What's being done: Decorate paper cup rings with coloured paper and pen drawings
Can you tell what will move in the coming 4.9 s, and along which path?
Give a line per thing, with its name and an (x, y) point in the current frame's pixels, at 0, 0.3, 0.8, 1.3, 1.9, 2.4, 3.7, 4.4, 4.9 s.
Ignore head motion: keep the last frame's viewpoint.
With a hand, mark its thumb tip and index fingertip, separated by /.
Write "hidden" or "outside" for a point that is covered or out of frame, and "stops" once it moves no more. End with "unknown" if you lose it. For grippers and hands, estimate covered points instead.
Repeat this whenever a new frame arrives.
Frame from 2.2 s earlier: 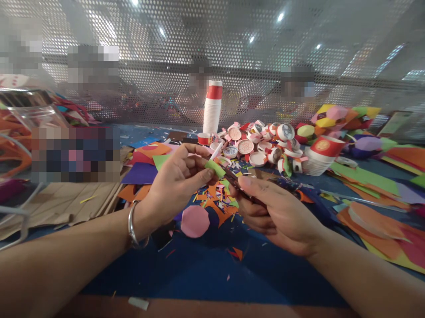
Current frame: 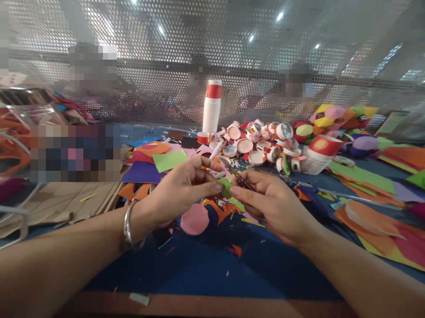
small dark scissors: (242, 182) (243, 183) (242, 183) (243, 185) (240, 183) (244, 179) (231, 191) stops
left hand: (227, 186)/(220, 174) (228, 194)/(223, 191) (234, 191)/(226, 187) (227, 191)/(221, 187) (232, 196)/(218, 180) (232, 192)/(232, 183) (214, 191)/(223, 180) (216, 193)/(225, 182) (220, 194)/(221, 178)
right hand: (229, 188)/(231, 190) (226, 187)/(230, 192) (227, 187)/(231, 193) (231, 189)/(231, 187) (225, 194)/(230, 195) (232, 186)/(236, 192) (228, 190)/(245, 208) stops

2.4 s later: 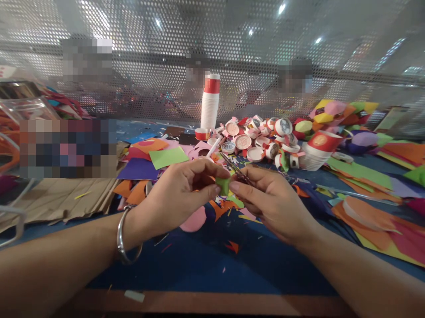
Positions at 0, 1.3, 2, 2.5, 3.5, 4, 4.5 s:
small green paper piece: (223, 185) (213, 182) (215, 183) (215, 182) (213, 185) stops
small dark scissors: (240, 176) (228, 187) stops
left hand: (228, 189)/(228, 180) (210, 187)/(220, 177) (212, 190)/(222, 179) (216, 191)/(217, 174) (213, 190)/(221, 179) stops
right hand: (228, 182)/(233, 189) (225, 187)/(242, 205) (227, 188)/(243, 206) (227, 187)/(242, 205) (225, 187)/(236, 205) (225, 188)/(236, 206) (224, 189)/(241, 207)

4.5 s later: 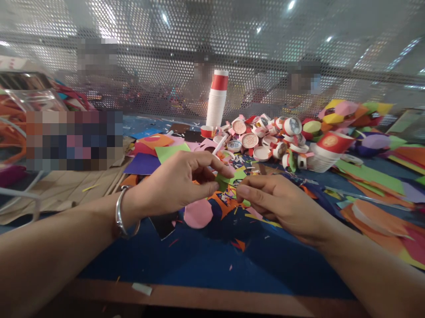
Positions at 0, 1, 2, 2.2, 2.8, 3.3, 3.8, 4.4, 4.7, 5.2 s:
small green paper piece: (222, 182) (218, 173) (228, 184) (230, 183) (233, 183) (230, 181) (232, 179) stops
small dark scissors: (237, 187) (237, 183) (255, 168) (250, 176) (249, 179) (248, 177) (249, 176) stops
left hand: (224, 187)/(230, 177) (222, 178)/(226, 168) (231, 188)/(228, 166) (231, 186)/(226, 164) (236, 185)/(231, 176) (233, 187)/(225, 174) (233, 185)/(222, 172) (236, 183)/(226, 170) (236, 179)/(229, 174) (235, 181)/(230, 175)
right hand: (234, 186)/(249, 205) (239, 183)/(251, 203) (238, 179)/(246, 186) (231, 188)/(240, 189) (228, 190)/(239, 190) (228, 189)/(237, 188) (230, 186)/(233, 181) stops

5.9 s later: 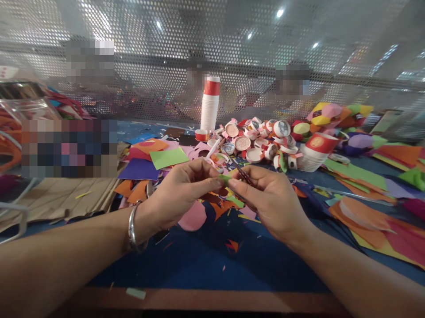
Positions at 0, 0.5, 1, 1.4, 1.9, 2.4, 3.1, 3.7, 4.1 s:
small green paper piece: (224, 179) (209, 166) (212, 171) (213, 172) (213, 174) (213, 175) (214, 174) (211, 171) (213, 174)
small dark scissors: (244, 175) (230, 179) stops
left hand: (227, 179)/(219, 181) (209, 165)/(202, 169) (213, 171)/(206, 172) (214, 171)/(206, 173) (215, 173)/(206, 175) (214, 176)/(206, 176) (213, 174)/(205, 177) (209, 168)/(203, 174) (214, 172)/(207, 176)
right hand: (225, 180)/(227, 182) (229, 176)/(230, 191) (227, 180)/(234, 198) (227, 180)/(234, 199) (227, 182)/(238, 202) (227, 183)/(245, 203) (228, 183)/(244, 203) (232, 181)/(239, 200) (229, 183)/(242, 202)

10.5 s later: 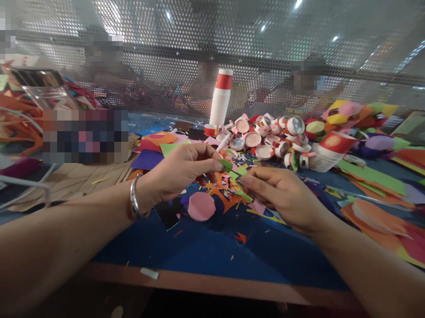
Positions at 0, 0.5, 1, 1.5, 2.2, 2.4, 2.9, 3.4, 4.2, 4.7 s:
left hand: (224, 167)/(219, 165) (220, 160)/(217, 163) (224, 163)/(219, 165) (226, 163)/(221, 166) (226, 165)/(219, 167) (227, 164)/(219, 167) (221, 160)/(217, 164) (220, 160)/(215, 164) (230, 167)/(223, 169) (230, 170)/(224, 175)

